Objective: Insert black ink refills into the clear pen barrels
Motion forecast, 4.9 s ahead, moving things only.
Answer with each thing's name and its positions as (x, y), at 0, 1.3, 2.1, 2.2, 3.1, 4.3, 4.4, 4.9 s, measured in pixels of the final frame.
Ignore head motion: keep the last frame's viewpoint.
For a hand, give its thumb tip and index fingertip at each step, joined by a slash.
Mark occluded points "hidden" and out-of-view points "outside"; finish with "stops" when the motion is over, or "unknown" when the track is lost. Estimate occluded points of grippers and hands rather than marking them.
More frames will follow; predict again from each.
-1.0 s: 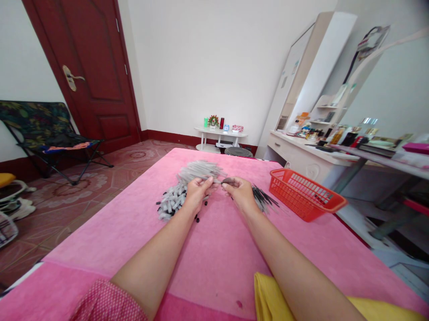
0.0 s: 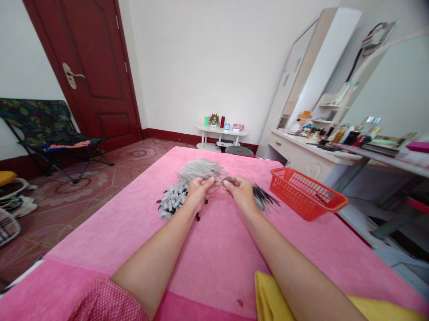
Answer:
clear pen barrel: (216, 180) (217, 181) (216, 181) (217, 181) (216, 180) (216, 180) (216, 180) (224, 174)
left hand: (216, 178)/(214, 178) (216, 178)/(215, 178) (216, 178)/(215, 178) (217, 179)/(215, 177) (217, 178)/(215, 178) (215, 176)/(216, 179) (218, 177)/(217, 183) (207, 198)/(208, 197)
right hand: (224, 181)/(224, 182) (224, 178)/(226, 187) (223, 179)/(225, 186) (226, 177)/(226, 188) (223, 179)/(225, 186) (225, 177)/(224, 183) (222, 179)/(223, 182) (233, 174)/(233, 178)

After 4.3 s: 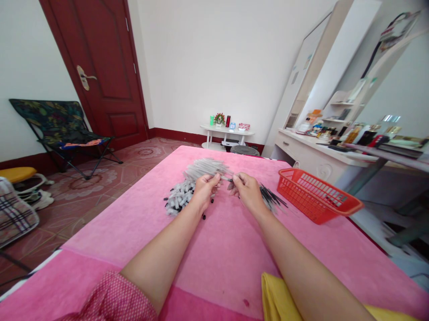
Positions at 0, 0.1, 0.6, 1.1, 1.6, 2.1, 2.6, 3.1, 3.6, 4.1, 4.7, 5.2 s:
clear pen barrel: (223, 179) (223, 179) (231, 173) (231, 171) (229, 173) (225, 173) (225, 173) (226, 173) (228, 174) (229, 178) (294, 167) hidden
translucent pen cap: hidden hidden hidden hidden (203, 172) (205, 171) (206, 171) (209, 171) (213, 173) (220, 174) hidden hidden
left hand: (222, 176)/(222, 178) (225, 177)/(224, 182) (213, 197)/(214, 196) (219, 200)/(217, 199) (202, 168)/(202, 169) (203, 169)/(203, 170) (205, 169)/(205, 170) (210, 169)/(209, 170) (215, 171)/(212, 172) (222, 172)/(221, 170) (211, 171)/(211, 171) (203, 182)/(209, 179)
right hand: (232, 177)/(231, 182) (229, 179)/(230, 181) (240, 174)/(240, 177) (241, 174)/(240, 180) (241, 174)/(241, 178) (240, 175)/(238, 178) (242, 173)/(239, 176) (241, 175)/(238, 174) (243, 176)/(241, 179) (239, 183)/(235, 183) (292, 171)/(294, 168) (236, 192)/(233, 188)

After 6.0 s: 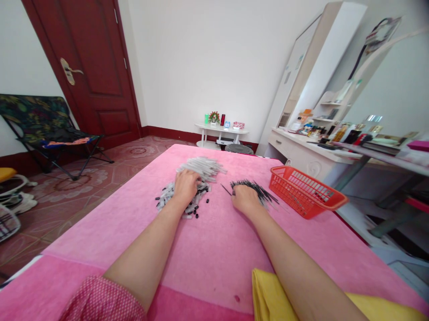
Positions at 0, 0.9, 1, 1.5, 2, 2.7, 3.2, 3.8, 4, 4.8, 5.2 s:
clear pen barrel: hidden hidden (201, 178) (205, 179) (206, 170) (209, 178) (214, 183) stops
black ink refill: (227, 190) (223, 182) (221, 183) (222, 184) (221, 173) hidden hidden hidden hidden hidden hidden
left hand: (199, 183)/(202, 182) (200, 183)/(201, 182) (199, 181)/(202, 179) (203, 180)/(206, 179) (199, 174)/(202, 171) (207, 181)/(211, 178) (212, 184)/(216, 182) stops
right hand: (236, 195)/(236, 195) (232, 189)/(230, 189) (232, 188)/(230, 188) (235, 188)/(232, 188) (225, 177)/(224, 174) (224, 189)/(222, 185) (223, 187)/(223, 184) (224, 187)/(223, 185) (225, 185)/(223, 188) (224, 181)/(224, 192) (222, 185)/(224, 188)

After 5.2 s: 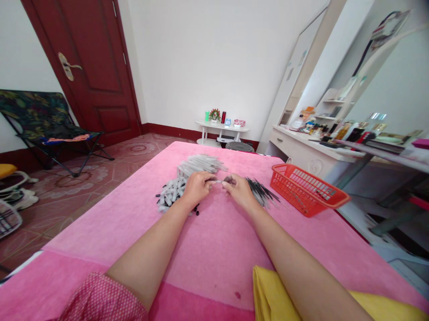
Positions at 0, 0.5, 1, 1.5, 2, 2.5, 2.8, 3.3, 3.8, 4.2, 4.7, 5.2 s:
clear pen barrel: (217, 181) (217, 182) (217, 184) (218, 185) (225, 172) (221, 175) (219, 176) (216, 177) (217, 176) (217, 175) (216, 171) (217, 170)
translucent pen cap: hidden hidden hidden hidden hidden (199, 182) (196, 174) (198, 175) (198, 174) (199, 174) (197, 168) hidden
left hand: (213, 183)/(219, 180) (214, 183)/(220, 181) (215, 185)/(221, 183) (218, 186)/(223, 185) (197, 183)/(196, 181) (198, 185)/(198, 184) (198, 175)/(198, 173) (200, 175)/(200, 173) (200, 176)/(202, 176) (200, 174)/(202, 175) (193, 164)/(196, 162) (194, 159)/(195, 158)
right hand: (223, 182)/(224, 186) (224, 181)/(225, 187) (224, 180)/(227, 191) (221, 186)/(224, 194) (235, 175)/(233, 180) (232, 176)/(232, 181) (232, 177)/(232, 182) (233, 178)/(232, 181) (236, 176)/(233, 177) stops

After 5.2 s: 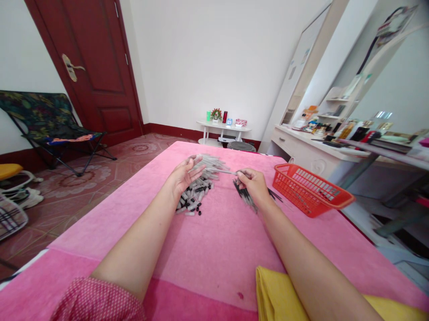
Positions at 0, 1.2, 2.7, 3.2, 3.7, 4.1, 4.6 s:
clear pen barrel: (219, 170) (217, 170) (225, 170) (221, 166) (219, 171) (218, 172) (292, 159)
left hand: (196, 159)/(197, 158) (201, 163)/(198, 163) (213, 168)/(212, 167) (208, 160)/(208, 158) (208, 164)/(205, 169) (211, 165)/(209, 171) (209, 168)/(208, 171)
right hand: (238, 173)/(236, 176) (237, 173)/(234, 176) (242, 169)/(242, 177) (239, 172)/(237, 178) (236, 174)/(236, 181) (232, 179)/(232, 186) (291, 162)/(292, 161)

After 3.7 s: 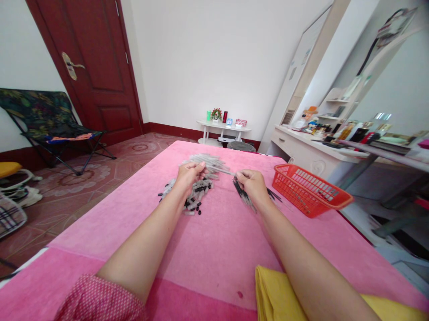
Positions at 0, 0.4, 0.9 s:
clear pen barrel: (219, 170) (218, 172) (291, 159)
right hand: (236, 174)/(236, 181) (232, 179)/(232, 185) (291, 162)/(291, 161)

